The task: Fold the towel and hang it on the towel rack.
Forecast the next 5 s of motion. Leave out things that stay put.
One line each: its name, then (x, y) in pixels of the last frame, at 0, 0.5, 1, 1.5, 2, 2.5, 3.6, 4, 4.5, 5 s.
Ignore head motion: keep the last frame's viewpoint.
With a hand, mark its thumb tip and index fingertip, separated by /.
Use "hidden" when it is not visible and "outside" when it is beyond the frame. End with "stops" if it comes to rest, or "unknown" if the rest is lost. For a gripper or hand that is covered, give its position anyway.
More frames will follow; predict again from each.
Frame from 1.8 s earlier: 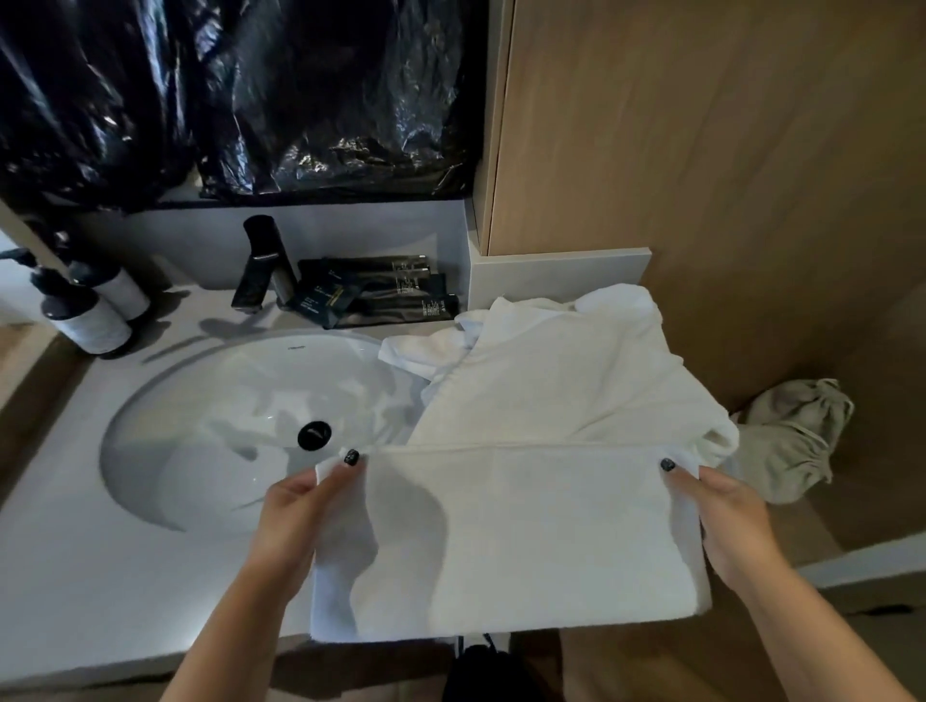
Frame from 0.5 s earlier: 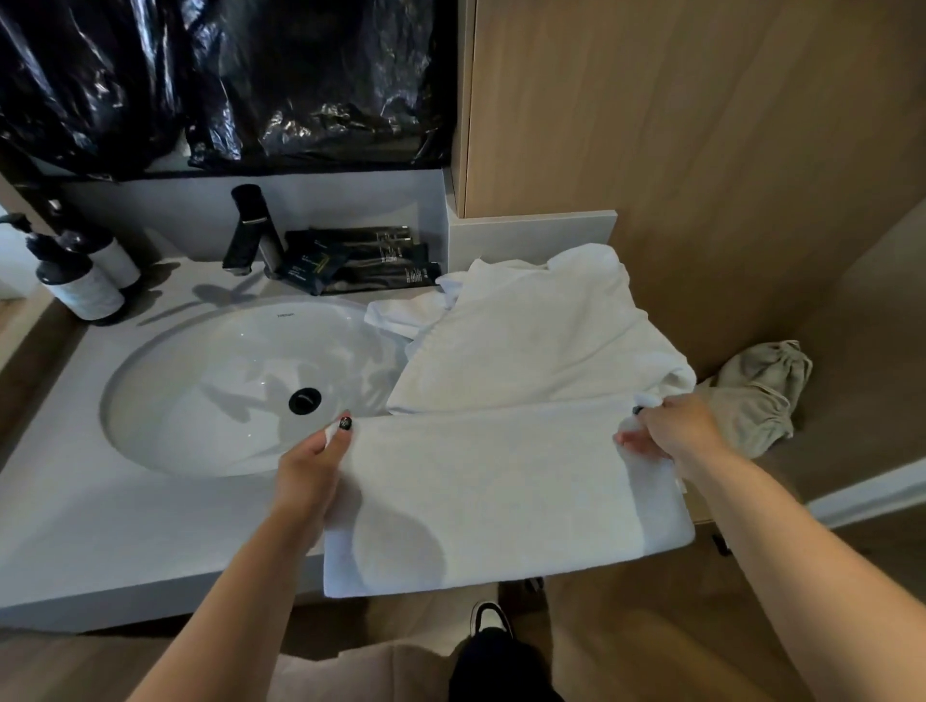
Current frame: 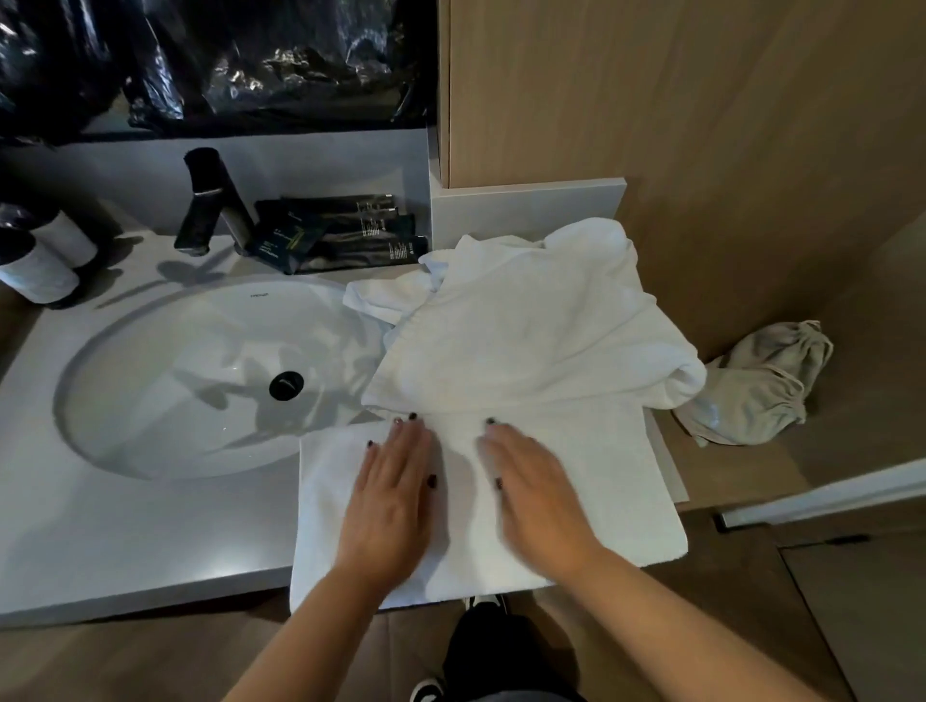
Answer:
white folded hand towel: (485, 504) (485, 504) (485, 504) (489, 508) (490, 507) (485, 515) (500, 498) (499, 469) (491, 472) (482, 469)
left hand: (424, 479)/(418, 435) (394, 496)/(368, 438) (345, 590)/(275, 574) (376, 562)/(371, 563) (348, 559)/(338, 565) (307, 558)/(278, 521) (317, 521)/(324, 518) (314, 462)/(327, 459) (324, 463)/(317, 483) (422, 469)/(420, 424)
right hand: (508, 485)/(489, 438) (564, 476)/(584, 417) (503, 577)/(489, 567) (437, 567)/(428, 558) (512, 541)/(522, 530) (644, 540)/(678, 509) (665, 554)/(649, 514) (666, 460)/(664, 443) (647, 437)/(663, 463) (635, 435)/(648, 434)

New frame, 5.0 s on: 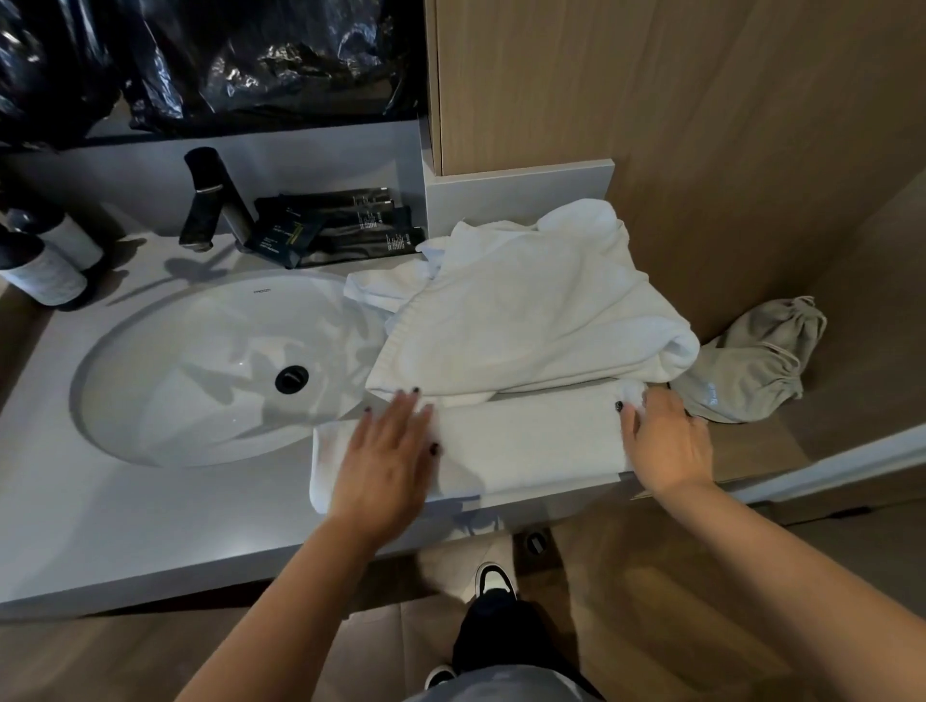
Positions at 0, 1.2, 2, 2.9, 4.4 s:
white folded hand towel: (485, 446) (488, 447) (501, 463) outside hidden
left hand: (427, 445)/(423, 404) (395, 471)/(389, 419) (503, 463)/(491, 419) outside unknown
right hand: (632, 407)/(644, 406) (585, 426)/(610, 377) (637, 453)/(658, 445) unknown

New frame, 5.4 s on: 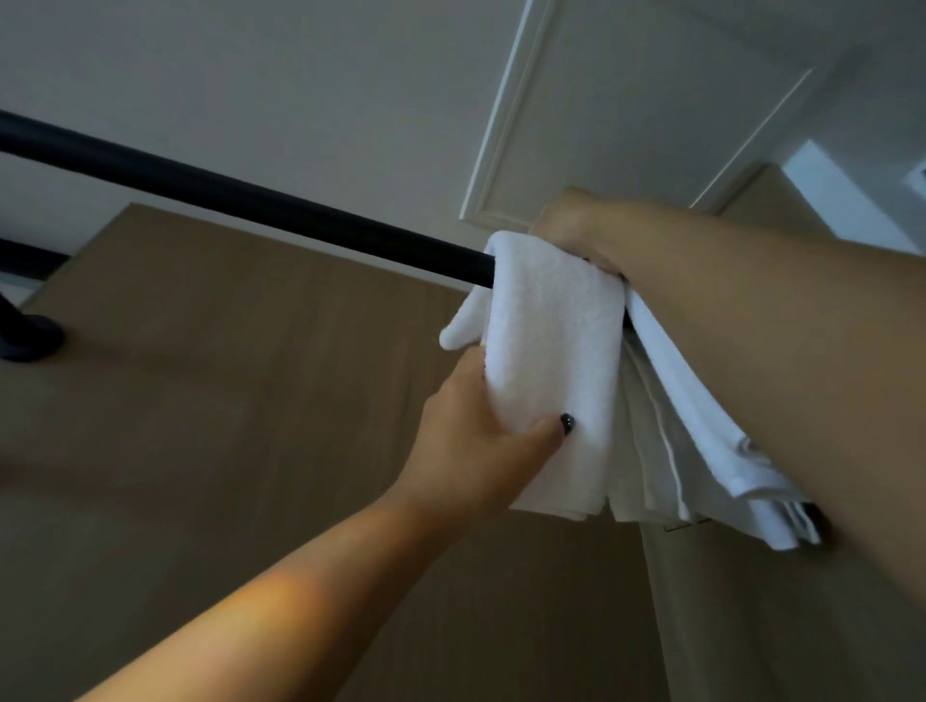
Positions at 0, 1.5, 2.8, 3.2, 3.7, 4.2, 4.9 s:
white folded hand towel: (550, 355) (577, 366) (507, 312) (536, 309) (536, 309) hidden hidden
left hand: (566, 412)/(520, 350) (578, 403)/(548, 385) (189, 382)/(202, 341) unknown
right hand: (534, 252)/(547, 255) (465, 230)/(479, 252) (408, 172)/(490, 194) unknown

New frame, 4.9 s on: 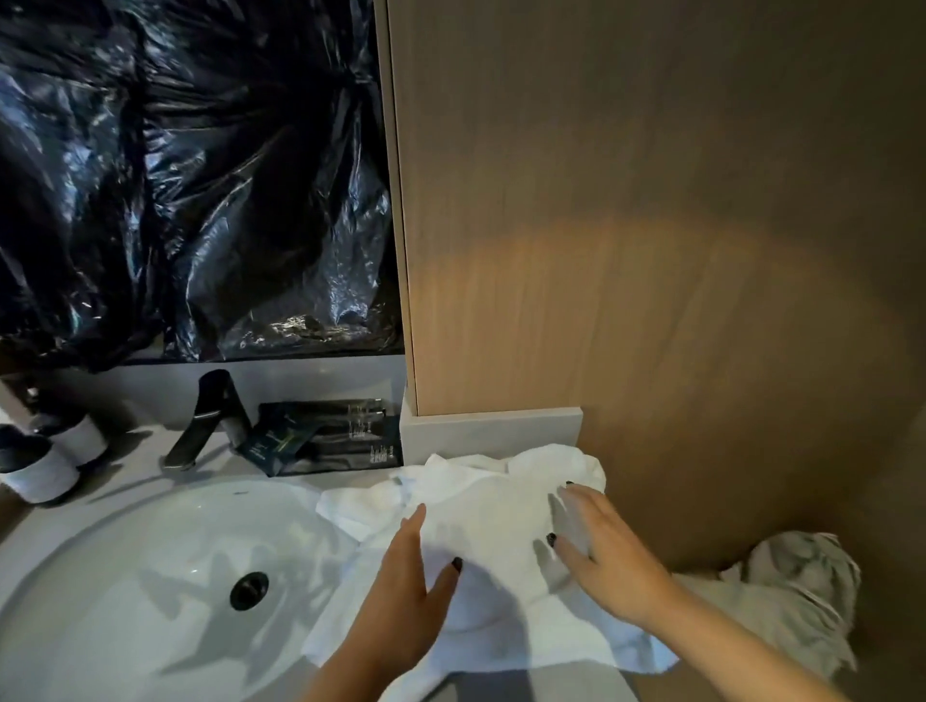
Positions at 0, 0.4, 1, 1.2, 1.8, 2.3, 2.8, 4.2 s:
white towel with ribbed hem: (495, 576) (492, 573) (461, 625) (430, 681) outside outside outside outside
left hand: (454, 554)/(419, 499) (453, 536)/(416, 490) (471, 598)/(482, 542) (430, 640)/(410, 614) (271, 626)/(189, 660) (255, 470)/(277, 496) (487, 600)/(522, 632) (423, 472)/(414, 472)
right hand: (551, 535)/(552, 487) (513, 499)/(516, 483) (487, 581)/(477, 573) (446, 638)/(439, 631) (608, 650)/(601, 670) (736, 448)/(745, 446) (592, 640)/(589, 656) outside

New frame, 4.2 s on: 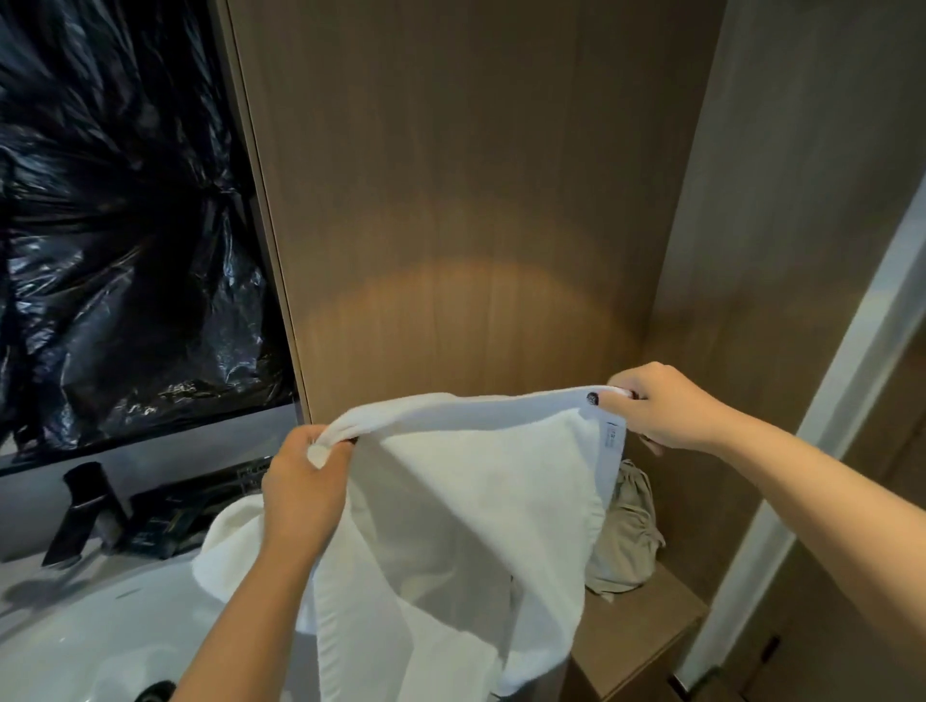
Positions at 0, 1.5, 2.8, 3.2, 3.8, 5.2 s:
white towel with ribbed hem: (449, 543) (461, 538) (443, 552) (478, 466) (548, 424) (495, 604)
left hand: (344, 433)/(338, 432) (413, 374)/(427, 362) (392, 449)/(387, 424) (473, 491)/(466, 472) (419, 493)/(412, 493) (153, 506)/(149, 516)
right hand: (589, 391)/(610, 421) (429, 362)/(444, 369) (422, 362)/(422, 376) (497, 197)/(501, 221) (651, 116)/(670, 153) (661, 358)/(654, 362)

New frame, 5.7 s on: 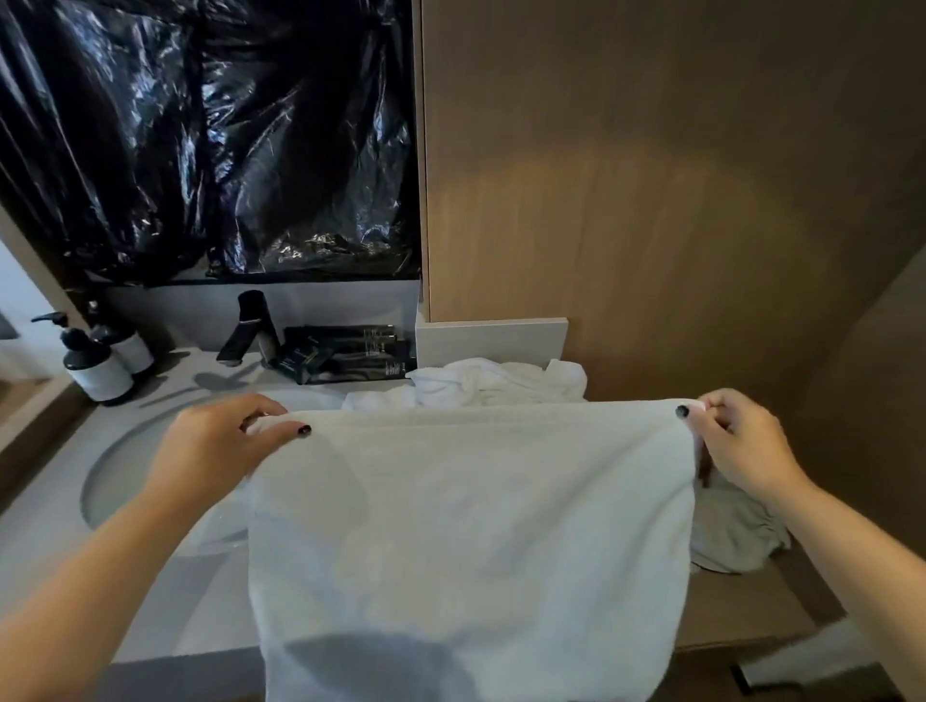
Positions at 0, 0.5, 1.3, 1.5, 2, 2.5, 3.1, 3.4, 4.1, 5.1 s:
white towel with ribbed hem: (475, 550) (459, 486) (457, 501) (457, 501) (457, 501) (436, 508) (432, 499) (448, 504) (466, 505) (487, 513)
left hand: (303, 431)/(286, 426) (325, 386)/(326, 379) (437, 435)/(428, 400) (449, 487)/(438, 448) (492, 504)/(481, 459) (548, 538)/(553, 501) (548, 538)/(553, 491) (549, 536)/(553, 496) (554, 536)/(558, 493) (390, 625)/(372, 579)
right hand: (688, 402)/(694, 416) (608, 368)/(615, 373) (528, 427)/(550, 395) (486, 476)/(491, 434) (593, 495)/(590, 456) (602, 568)/(590, 546) (571, 556)/(556, 536) (640, 578)/(637, 587) (715, 593)/(704, 595) (550, 545)/(570, 503)

